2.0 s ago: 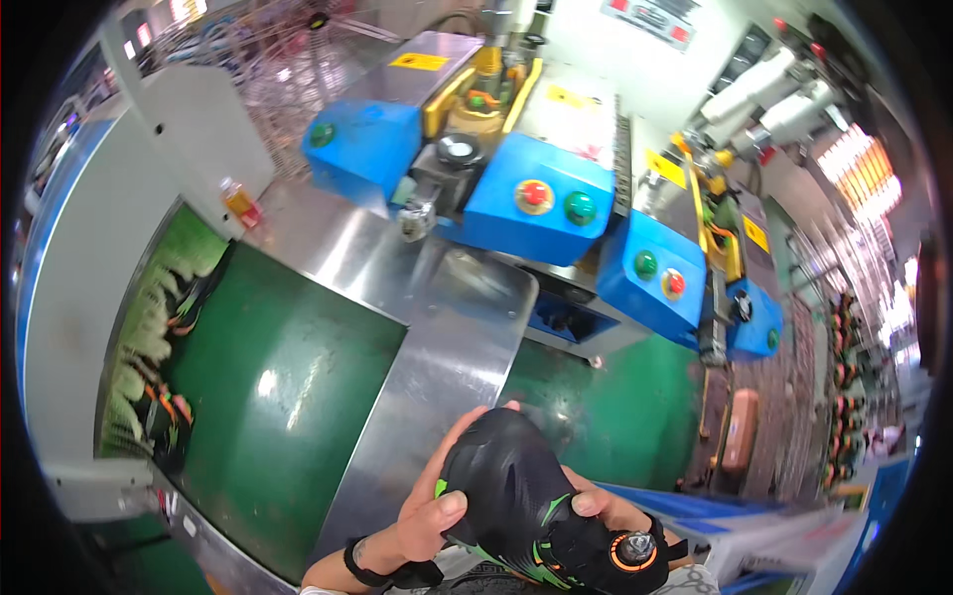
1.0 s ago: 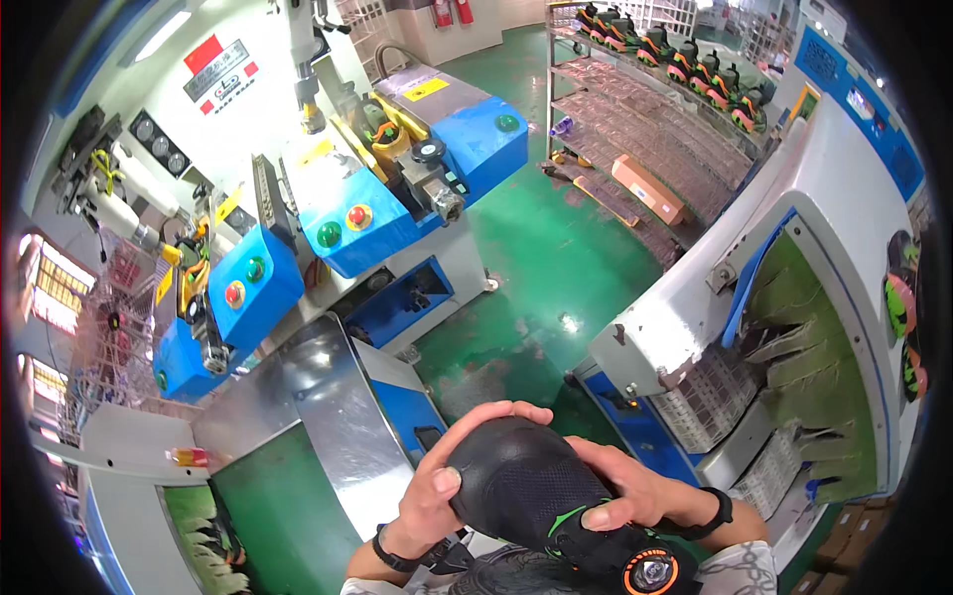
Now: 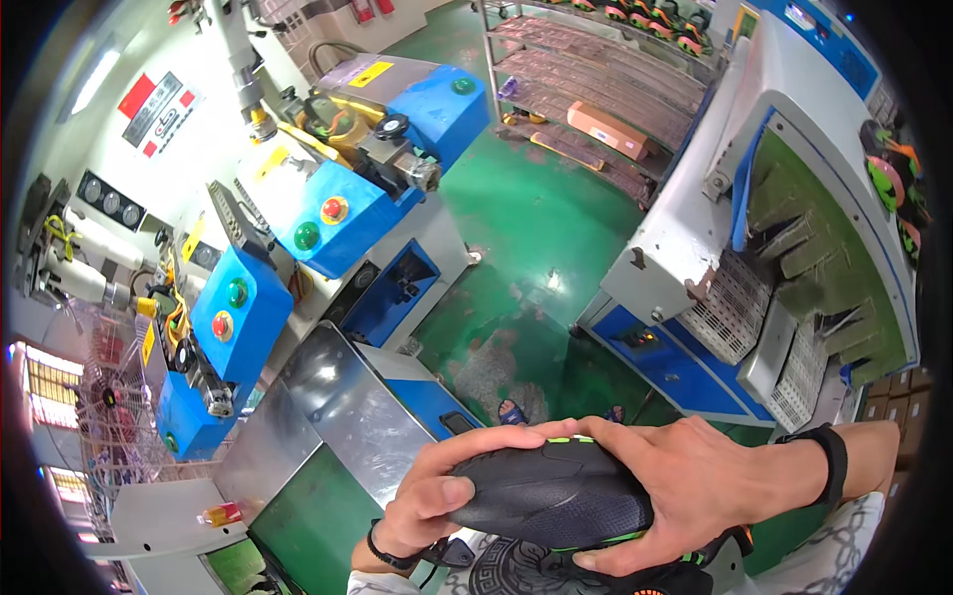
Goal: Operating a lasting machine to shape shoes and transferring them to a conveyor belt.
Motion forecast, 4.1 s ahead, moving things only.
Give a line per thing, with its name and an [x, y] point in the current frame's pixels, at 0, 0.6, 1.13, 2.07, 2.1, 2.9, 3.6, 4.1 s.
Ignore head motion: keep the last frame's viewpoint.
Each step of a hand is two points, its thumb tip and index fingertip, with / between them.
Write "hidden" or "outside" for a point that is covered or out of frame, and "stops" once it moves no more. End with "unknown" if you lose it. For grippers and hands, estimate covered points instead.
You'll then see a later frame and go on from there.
black sneaker with green and orange trim: [566, 506] [573, 527] [580, 526] [608, 397] [600, 398] [697, 376] [764, 284] [781, 278]
left hand: [460, 485]/[542, 436] [475, 504]/[529, 473] [465, 532]/[564, 461] [605, 486]/[591, 376] [610, 481]/[597, 375] [753, 365]/[736, 344] [682, 396]/[697, 376] [606, 388]/[619, 369]
right hand: [591, 563]/[591, 428] [585, 579]/[587, 443] [614, 572]/[584, 448] [622, 366]/[585, 367] [615, 370]/[580, 368] [664, 532]/[737, 435] [741, 304]/[786, 291] unknown

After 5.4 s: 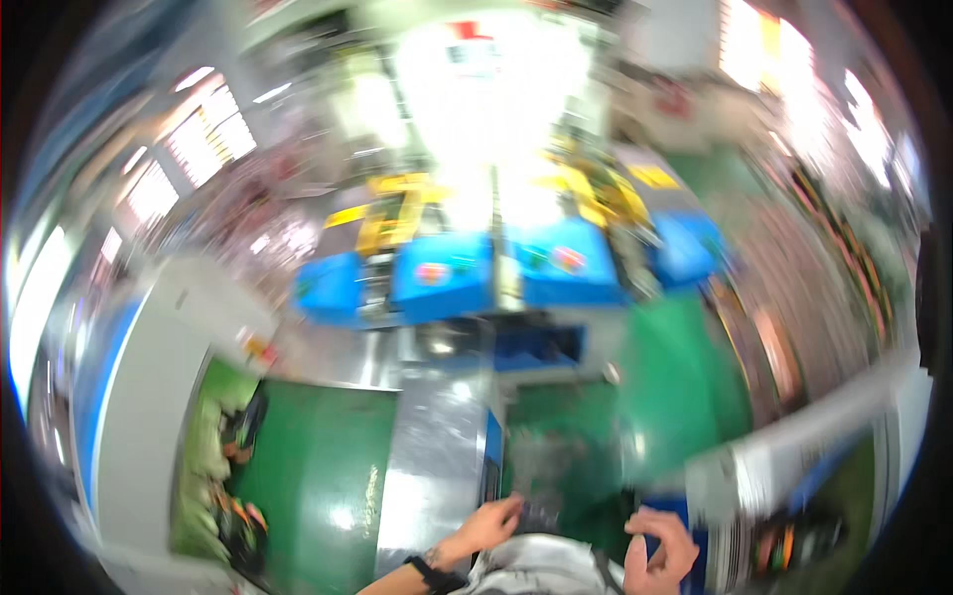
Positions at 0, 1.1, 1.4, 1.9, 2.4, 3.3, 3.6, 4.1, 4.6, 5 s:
black sneaker with green and orange trim: [243, 535] [257, 545] [244, 501] [299, 480] [377, 474] [361, 476] [401, 461] [403, 475] [569, 276] [699, 196]
left hand: [511, 517]/[520, 500] [323, 571]/[309, 573] [318, 537]/[315, 540] [325, 527]/[332, 485] [345, 522]/[403, 496] [347, 517]/[397, 494] [375, 513]/[415, 497] [379, 515]/[356, 503] [570, 303]/[547, 296] [607, 193]/[596, 188]
right hand: [627, 537]/[642, 507] [266, 530]/[262, 516] [349, 469]/[357, 458] [431, 505]/[364, 461] [522, 459]/[490, 454] [521, 462]/[484, 463] [514, 465]/[486, 466] [489, 449]/[443, 411] [619, 303]/[601, 281] [732, 241]/[725, 231]

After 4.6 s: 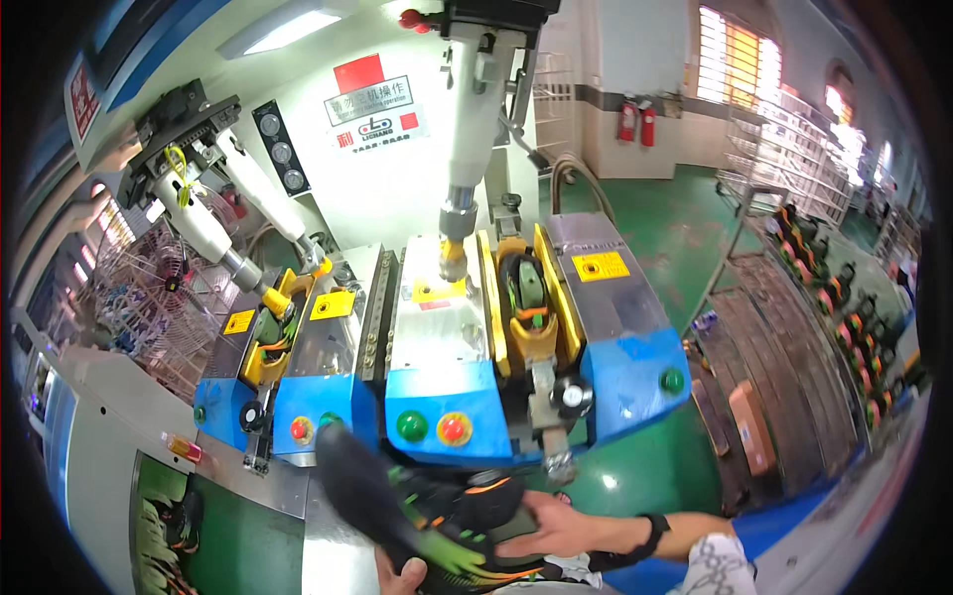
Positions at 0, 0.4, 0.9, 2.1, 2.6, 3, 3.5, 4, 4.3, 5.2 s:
black sneaker with green and orange trim: [424, 513] [659, 354] [669, 383] [515, 289] stops
black sneaker with green and orange trim: [524, 290] [530, 282] [529, 274] [370, 549] [359, 560] [310, 581] [303, 573] stops
black sneaker with green and orange trim: [185, 518] [185, 518] [185, 518] [185, 518] [185, 518] [185, 518] [185, 518] [192, 522] outside outside
left hand: [420, 552]/[407, 515] [533, 309]/[520, 297] [517, 281]/[517, 266] [344, 572]/[348, 566] [332, 581]/[339, 576] outside/[308, 594] outside outside outside outside
right hand: [496, 546]/[482, 500] [703, 420]/[698, 386] [699, 416]/[703, 388] [468, 332]/[486, 282] [362, 476]/[352, 440] [363, 588]/[351, 572] [240, 556]/[234, 539] [205, 531]/[201, 518] outside/[213, 570] outside

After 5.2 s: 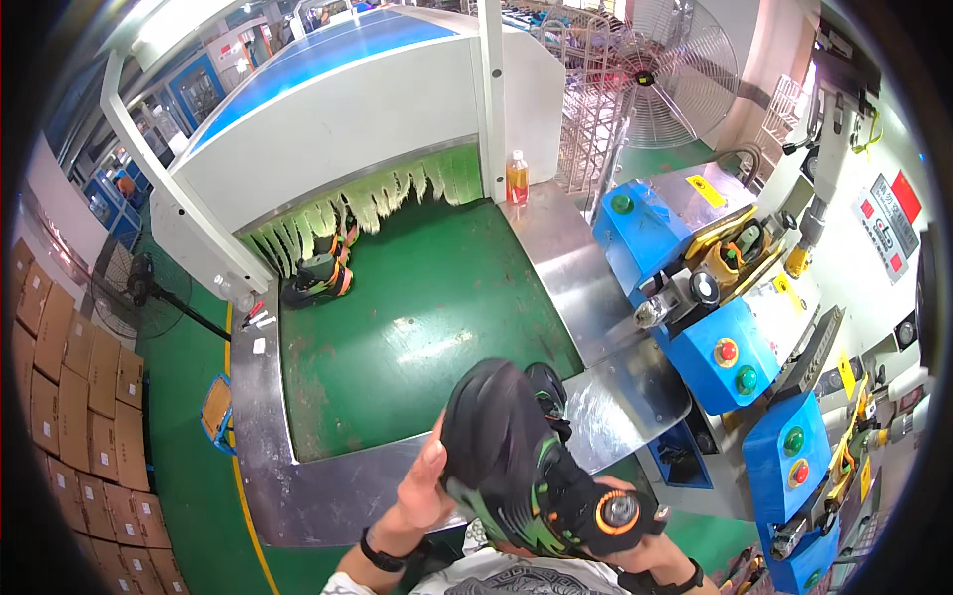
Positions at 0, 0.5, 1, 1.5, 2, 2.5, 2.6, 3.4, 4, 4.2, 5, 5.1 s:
black sneaker with green and orange trim: [529, 464] [519, 485] [509, 484] [546, 482] [552, 482] [568, 470] [580, 467] [767, 381] [768, 301] [755, 246] [742, 240] [741, 244]
black sneaker with green and orange trim: [740, 245] [740, 245] [740, 245] [740, 245] [740, 245] [740, 245] [740, 245] [740, 245] [733, 204] [632, 191] [537, 339] [533, 345]
left hand: [437, 441]/[481, 402] [435, 431]/[485, 380] [417, 445]/[476, 390] [442, 450]/[491, 416] [448, 448]/[489, 419] [443, 446]/[493, 406] [464, 458]/[494, 404] [726, 285]/[703, 237] [700, 198]/[702, 183] [593, 208]/[596, 205] [500, 363]/[503, 363] [507, 365]/[508, 361]
right hand: [580, 558]/[584, 490] [582, 585]/[589, 513] [579, 594]/[586, 514] [618, 564]/[623, 525] [620, 545]/[612, 525] [622, 552]/[614, 506] [624, 561]/[633, 484] [763, 455]/[761, 430] [784, 352]/[782, 345] [769, 270]/[764, 269] [745, 238]/[755, 244] [741, 244]/[753, 247]

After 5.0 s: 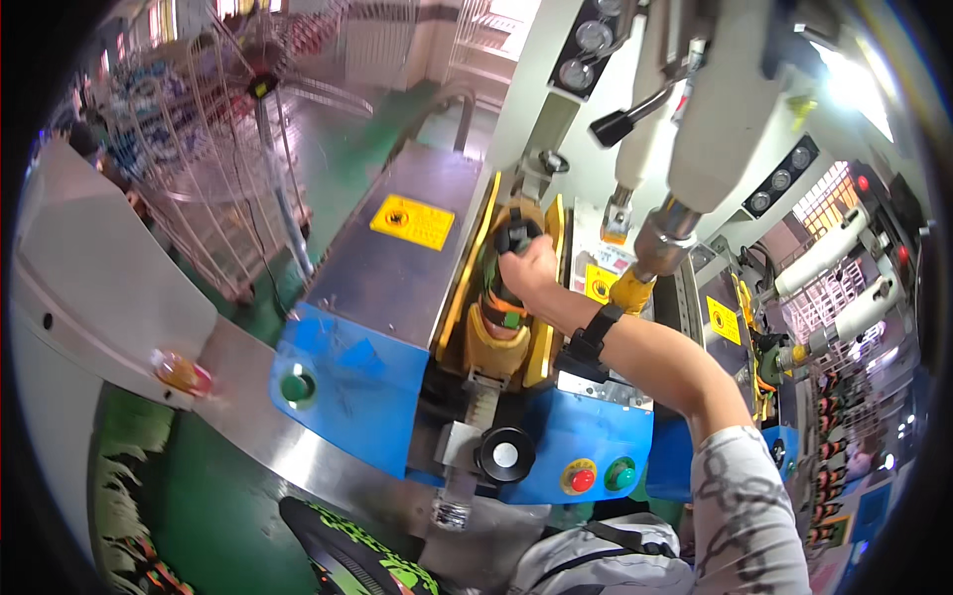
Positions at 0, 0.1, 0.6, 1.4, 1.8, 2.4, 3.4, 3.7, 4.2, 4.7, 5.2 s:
black sneaker with green and orange trim: [357, 553] [362, 569] [416, 592] outside outside outside hidden hidden hidden hidden hidden
right hand: [510, 253]/[528, 248] [507, 262]/[526, 250] [591, 433]/[621, 374] outside/[546, 574] outside outside unknown

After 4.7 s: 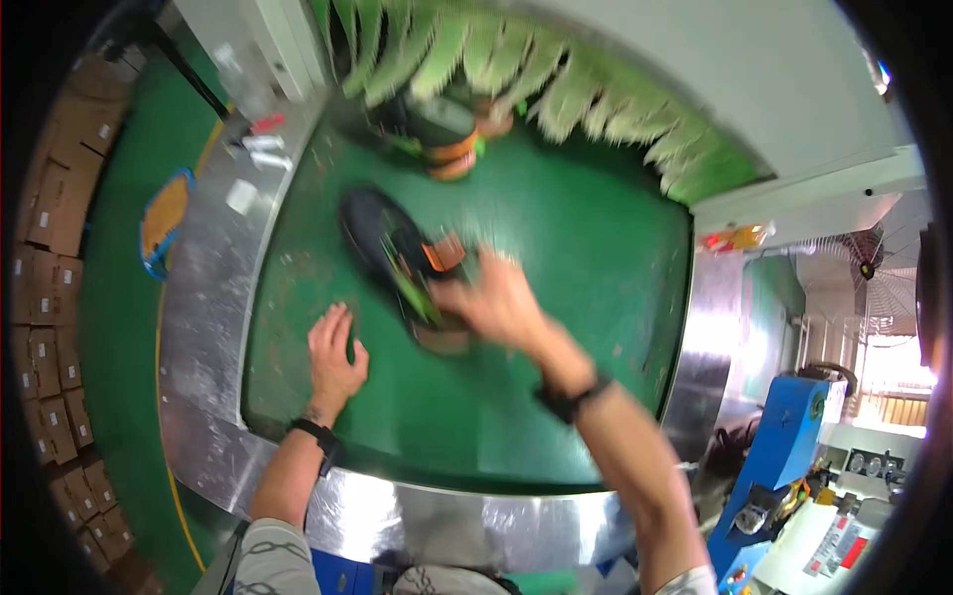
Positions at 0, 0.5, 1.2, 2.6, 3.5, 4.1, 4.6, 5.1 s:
black sneaker with green and orange trim: [410, 271] [619, 593] outside outside outside outside outside outside
left hand: [357, 340]/[350, 310] outside/[621, 530] outside outside outside outside outside outside
right hand: [444, 297]/[469, 252] outside outside outside outside outside outside outside

